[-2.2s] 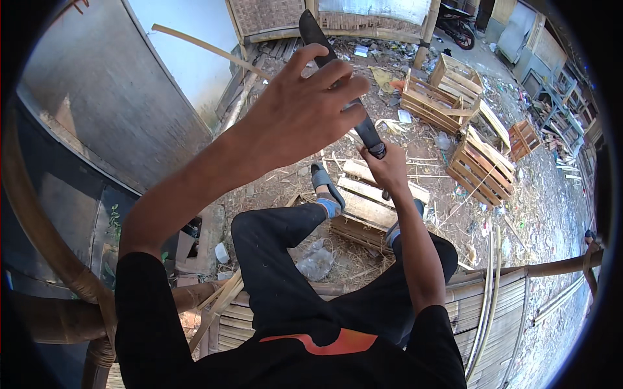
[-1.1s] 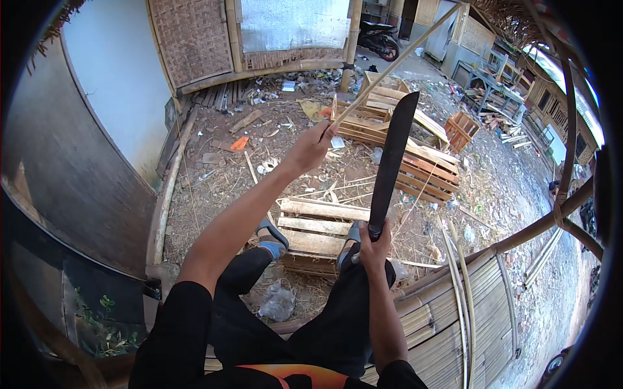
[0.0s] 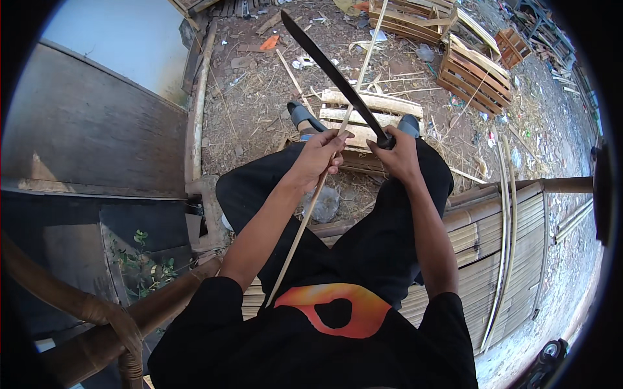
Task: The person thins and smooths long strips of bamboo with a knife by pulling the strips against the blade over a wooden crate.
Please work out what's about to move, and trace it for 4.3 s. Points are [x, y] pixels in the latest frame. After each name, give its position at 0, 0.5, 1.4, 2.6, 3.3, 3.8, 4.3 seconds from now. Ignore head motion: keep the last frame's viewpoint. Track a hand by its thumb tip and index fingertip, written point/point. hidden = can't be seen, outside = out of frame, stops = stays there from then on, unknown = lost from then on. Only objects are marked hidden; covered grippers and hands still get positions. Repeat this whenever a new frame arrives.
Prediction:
long dark machete: [343, 86] [378, 93] [286, 173] [298, 164] [292, 185] [301, 171] [303, 151]
long thin bamboo strip: [334, 151] [349, 170] [322, 163] [320, 178] [312, 185] [311, 178] [308, 186]
left hand: [345, 133]/[351, 139] [354, 161]/[366, 165] [318, 184]/[323, 191] [313, 199]/[312, 202] [308, 197]/[307, 197] [311, 185]/[310, 182] [305, 199]/[304, 188]
right hand: [371, 143]/[380, 141] [362, 131]/[371, 136] [350, 186]/[353, 171] [338, 182]/[358, 174] [332, 193]/[351, 184] [337, 178]/[359, 167] [343, 174]/[362, 172]

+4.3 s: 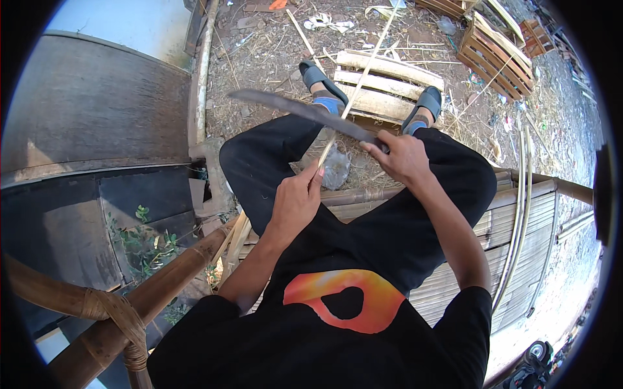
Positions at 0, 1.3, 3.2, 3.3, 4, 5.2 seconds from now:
long dark machete: [319, 117] [360, 48] [358, 74] [345, 79] [313, 144] [378, 64]
long thin bamboo strip: [324, 158] [353, 133] [325, 167] [325, 167] [323, 174] [321, 184]
left hand: [321, 172]/[320, 160] [344, 141]/[351, 157] [312, 195]/[305, 206] [312, 195]/[305, 206] [310, 197]/[303, 206] [297, 223]/[292, 233]
right hand: [365, 146]/[383, 145] [372, 111]/[373, 126] [386, 102]/[400, 113] [380, 109]/[395, 118] [359, 155]/[377, 147] [399, 98]/[410, 111]

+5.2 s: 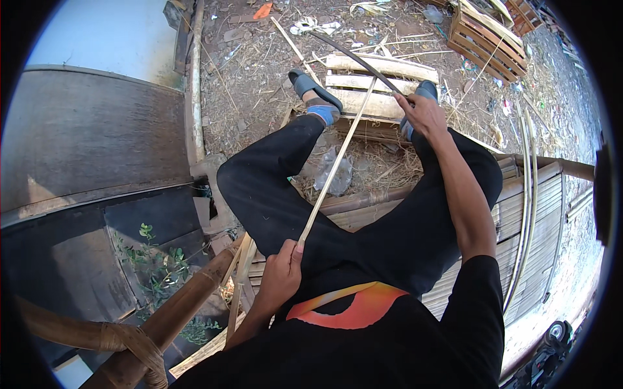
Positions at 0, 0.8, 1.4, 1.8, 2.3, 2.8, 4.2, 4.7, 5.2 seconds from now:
long dark machete: [365, 66] [396, 43] [293, 152] [276, 185] [291, 153] [316, 115] [326, 62] [275, 176] [278, 174]
long thin bamboo strip: [319, 201] [296, 180] [317, 173] [319, 182] [321, 185] [309, 188] [313, 167] [315, 165] [312, 160]
left hand: [300, 244]/[296, 253] [285, 213]/[290, 227] [301, 202]/[304, 214] [313, 192]/[317, 200] [313, 203]/[310, 220] [300, 217]/[296, 228] [307, 187]/[306, 201] [311, 186]/[314, 196] [308, 188]/[307, 188]
right hand: [390, 100]/[403, 111] [409, 98]/[407, 113] [355, 165]/[371, 151] [330, 192]/[347, 175] [347, 165]/[362, 157] [360, 140]/[376, 140] [368, 123]/[368, 136] [332, 186]/[346, 168] [330, 182]/[347, 166]

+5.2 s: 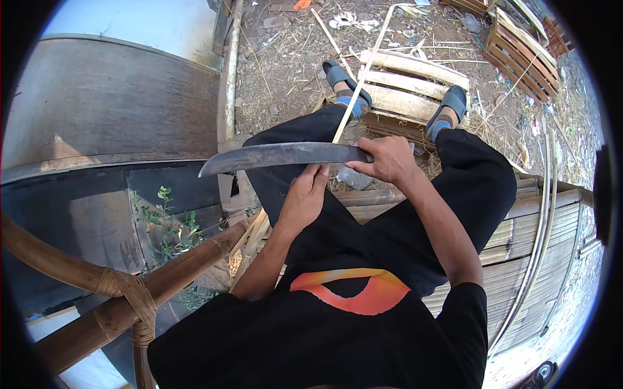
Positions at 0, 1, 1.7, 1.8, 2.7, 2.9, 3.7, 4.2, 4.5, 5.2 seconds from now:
long dark machete: [300, 153] [295, 165] [307, 159] [341, 98] [382, 70] [314, 148] [366, 84] [405, 85] [418, 98] [486, 171]
long thin bamboo strip: [334, 143] [329, 156] [329, 175] [321, 174] [332, 185] [331, 185] [331, 188] [333, 190] [370, 201] [405, 242]
left hand: [326, 169]/[325, 169] [318, 179]/[318, 194] [317, 194]/[316, 209] [313, 198]/[312, 214] [313, 222]/[313, 235] [318, 208]/[317, 222] [316, 222]/[314, 237] [327, 212]/[327, 224] [355, 214]/[363, 216] [308, 139]/[306, 133]
right hand: [348, 167]/[367, 155] [345, 171]/[363, 160] [358, 149]/[377, 145] [377, 126]/[395, 130] [408, 109]/[415, 122] [364, 149]/[381, 146] [395, 121]/[404, 129] [413, 95]/[391, 117] [407, 128]/[397, 142] [463, 194]/[459, 203]

